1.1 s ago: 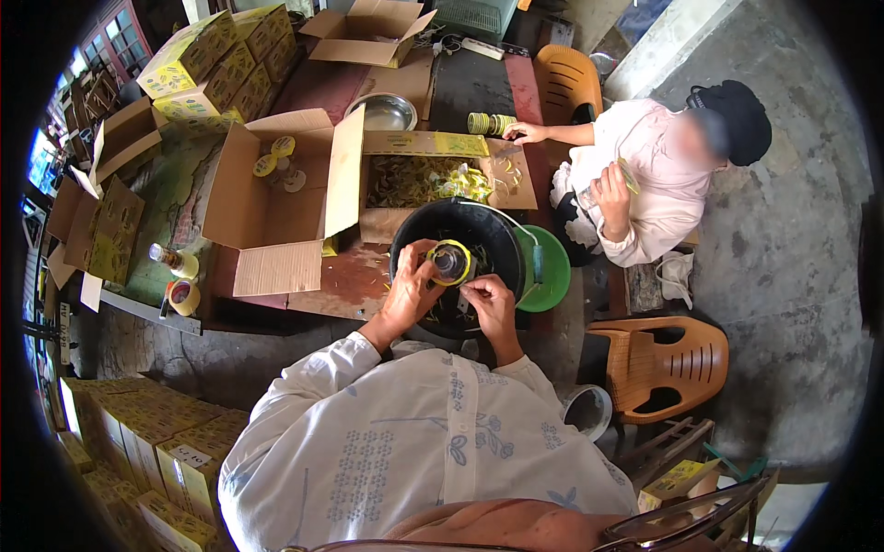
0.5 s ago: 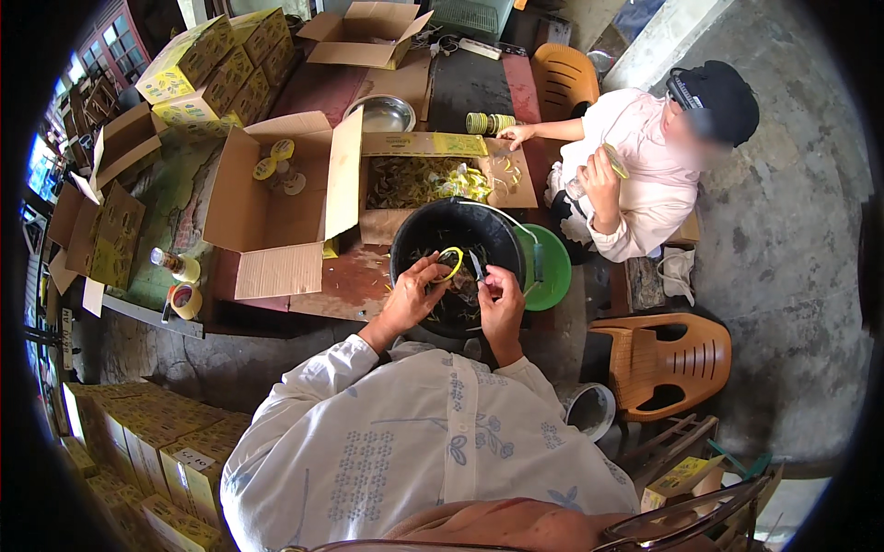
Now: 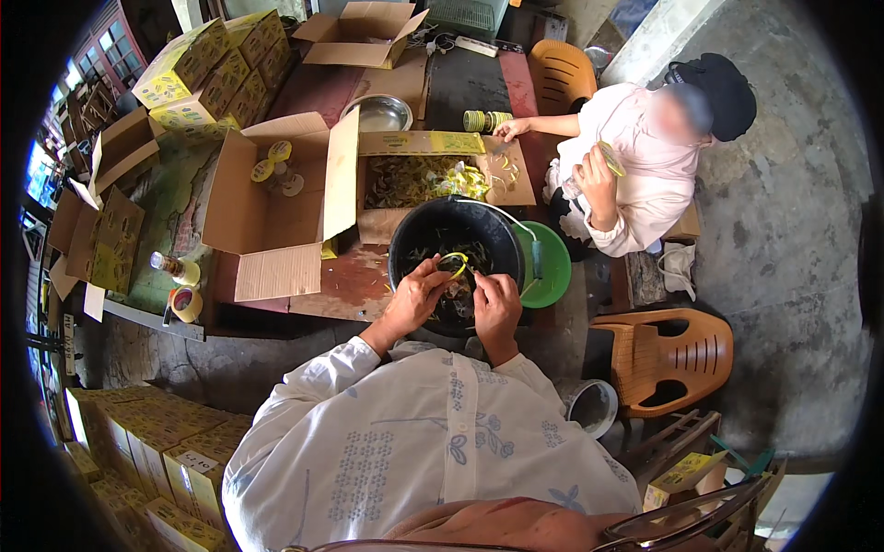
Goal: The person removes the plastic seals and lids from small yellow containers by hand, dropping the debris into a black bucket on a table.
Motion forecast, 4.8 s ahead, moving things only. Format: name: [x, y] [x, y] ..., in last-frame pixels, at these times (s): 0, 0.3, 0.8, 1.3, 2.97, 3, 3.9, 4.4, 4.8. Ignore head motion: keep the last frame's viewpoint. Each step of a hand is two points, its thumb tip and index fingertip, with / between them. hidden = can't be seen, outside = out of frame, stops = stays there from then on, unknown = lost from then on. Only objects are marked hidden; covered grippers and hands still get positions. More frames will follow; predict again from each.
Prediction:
left hand: [447, 285]/[452, 275] [452, 292]/[459, 283] [450, 290]/[461, 282] [451, 294]/[464, 271] [442, 270]/[451, 236] [443, 271]/[450, 234] [442, 266]/[440, 232] [447, 276]/[437, 240] [446, 288]/[438, 247]
right hand: [478, 285]/[476, 274] [483, 276]/[484, 267] [484, 276]/[483, 266] [480, 274]/[484, 270] [489, 284]/[490, 276] [493, 282]/[494, 274] [476, 287]/[473, 278] [473, 287]/[469, 281] [470, 290]/[465, 283]

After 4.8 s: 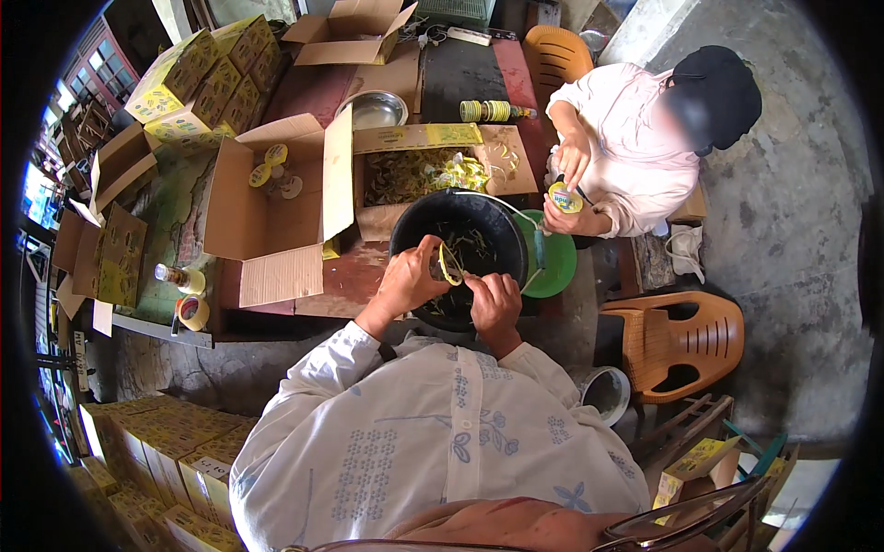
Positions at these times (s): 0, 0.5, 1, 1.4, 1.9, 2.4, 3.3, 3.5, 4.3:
clear plastic cup with yellow rim: [443, 264] [437, 260] [442, 257] [438, 253] [439, 253] [428, 260] [417, 278] [426, 279] [384, 301]
small metal cutter blade: [461, 273] [461, 261] [465, 261] [465, 262] [460, 268] [453, 277] [465, 275] [470, 282] [479, 301]
left hand: [449, 283]/[438, 242] [446, 285]/[436, 243] [444, 268]/[448, 225] [439, 259]/[445, 230] [443, 260]/[437, 229] [434, 284]/[428, 248] [411, 247]/[412, 247] [420, 246]/[433, 255] [369, 279]/[391, 277]
right hand: [473, 283]/[467, 277] [473, 274]/[473, 269] [475, 276]/[478, 271] [475, 272]/[477, 267] [470, 281]/[467, 273] [462, 286]/[457, 279] [475, 289]/[477, 282] [481, 295]/[483, 289] [488, 313]/[490, 307]

